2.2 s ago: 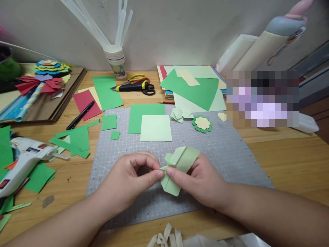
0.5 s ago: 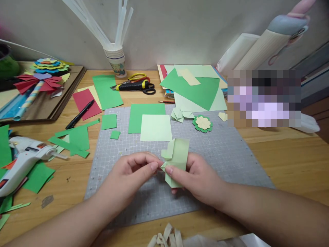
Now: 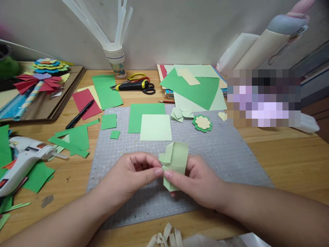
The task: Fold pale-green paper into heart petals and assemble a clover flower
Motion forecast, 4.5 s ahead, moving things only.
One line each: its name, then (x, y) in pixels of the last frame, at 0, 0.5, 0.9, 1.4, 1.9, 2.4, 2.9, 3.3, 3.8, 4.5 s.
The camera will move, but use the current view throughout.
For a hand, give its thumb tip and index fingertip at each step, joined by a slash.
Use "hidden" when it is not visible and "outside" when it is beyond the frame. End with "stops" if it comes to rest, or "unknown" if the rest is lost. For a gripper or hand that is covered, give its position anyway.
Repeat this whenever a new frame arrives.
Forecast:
pale-green folded paper heart: (175, 166) (174, 164) (173, 166) (173, 167) (175, 176) (176, 174) (177, 175) (177, 176) (177, 178) (176, 184)
left hand: (167, 170)/(161, 171) (166, 169)/(163, 172) (164, 169)/(159, 175) (163, 167)/(157, 181) (166, 180)/(157, 189) (166, 167)/(162, 170) (162, 165)/(161, 176) (166, 174)/(161, 176) (164, 173)/(160, 177) (166, 175)/(157, 181)
right hand: (160, 176)/(166, 182) (163, 170)/(168, 180) (162, 170)/(171, 183) (161, 172)/(167, 185) (165, 168)/(168, 179) (164, 166)/(168, 174) (163, 170)/(167, 175) (164, 173)/(170, 178) (163, 175)/(169, 180) (162, 181)/(172, 185)

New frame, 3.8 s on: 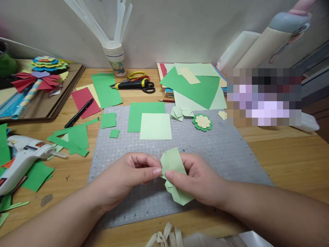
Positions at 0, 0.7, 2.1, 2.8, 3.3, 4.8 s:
pale-green folded paper heart: (177, 176) (176, 183) (174, 177) (175, 179) (176, 178) (172, 176)
left hand: (163, 171)/(160, 175) (166, 174)/(157, 180) (164, 164)/(162, 171) (171, 176)/(163, 172) (169, 171)/(164, 173) (166, 164)/(163, 166)
right hand: (163, 174)/(169, 179) (162, 180)/(171, 184) (163, 166)/(167, 175) (164, 171)/(172, 180) (165, 170)/(173, 179) (161, 166)/(163, 173)

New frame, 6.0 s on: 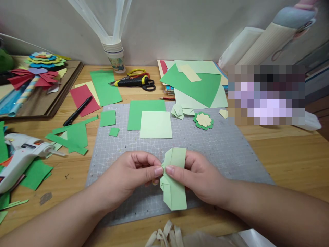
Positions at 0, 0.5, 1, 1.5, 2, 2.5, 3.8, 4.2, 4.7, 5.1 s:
pale-green folded paper heart: (174, 178) (170, 183) (172, 182) (174, 160) (164, 150) (165, 170) (166, 169) (169, 175) stops
left hand: (167, 169)/(162, 174) (162, 171)/(157, 178) (166, 163)/(158, 171) (166, 166)/(161, 169) (148, 153)/(147, 156) (150, 176)/(163, 178) (158, 157)/(160, 165) (165, 173)/(158, 171) (165, 176)/(158, 176) (164, 172)/(157, 174)
right hand: (163, 169)/(164, 177) (161, 176)/(167, 182) (162, 171)/(166, 177) (166, 154)/(169, 168) (167, 164)/(167, 147) (177, 169)/(171, 177) (167, 160)/(170, 167) (167, 168)/(172, 176) (167, 173)/(171, 181) (168, 170)/(171, 179)

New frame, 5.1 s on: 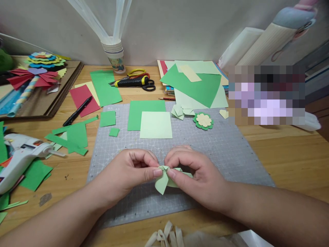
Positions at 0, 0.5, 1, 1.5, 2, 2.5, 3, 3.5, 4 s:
pale-green folded paper heart: (169, 177) (168, 178) (170, 173) (172, 179) (175, 179) (170, 187) (168, 193) (168, 192) (170, 187)
left hand: (164, 173)/(157, 174) (164, 172)/(155, 176) (163, 164)/(160, 174) (164, 163)/(157, 173) (156, 167)/(149, 173) (159, 171)/(156, 180) (160, 181)/(160, 187) (158, 179)/(158, 188) (156, 167)/(154, 173)
right hand: (168, 171)/(171, 179) (166, 173)/(171, 181) (167, 164)/(172, 173) (168, 167)/(173, 175) (172, 161)/(178, 169) (166, 176)/(171, 182) (170, 178)/(173, 186) (170, 177)/(175, 185) (171, 169)/(176, 175)

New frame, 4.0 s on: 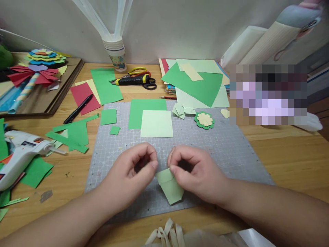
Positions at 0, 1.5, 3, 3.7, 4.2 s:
pale-green folded paper heart: (171, 185) (163, 154) (173, 148) (168, 161) (167, 155)
left hand: (157, 166)/(155, 171) (165, 160)/(164, 161) (160, 154)/(161, 153) (170, 174)/(164, 152) (165, 162)/(157, 165)
right hand: (172, 167)/(177, 173) (164, 163)/(167, 164) (173, 158)/(175, 167) (167, 173)/(168, 174) (166, 162)/(168, 164)

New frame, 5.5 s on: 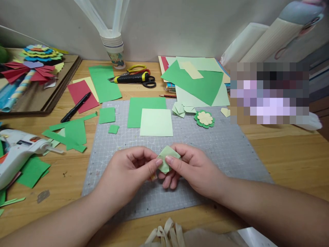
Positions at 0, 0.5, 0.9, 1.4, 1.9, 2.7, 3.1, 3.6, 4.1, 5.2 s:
pale-green folded paper heart: (168, 158) (169, 160) (170, 159) (170, 164) (169, 167) (172, 170) (171, 172) (161, 158) stops
left hand: (167, 161)/(161, 169) (170, 163)/(162, 170) (172, 164)/(159, 167) (173, 169)/(158, 174) (160, 162)/(156, 182) (163, 178)/(168, 179) (161, 183)/(169, 188) (153, 150)/(146, 159) (152, 149)/(148, 158) (162, 158)/(154, 164)
right hand: (162, 157)/(163, 166) (159, 162)/(165, 168) (161, 163)/(166, 168) (162, 169)/(169, 172) (164, 171)/(169, 175) (170, 170)/(174, 186) (170, 172)/(174, 185) (172, 153)/(179, 168) (165, 154)/(176, 166) (165, 153)/(170, 162)

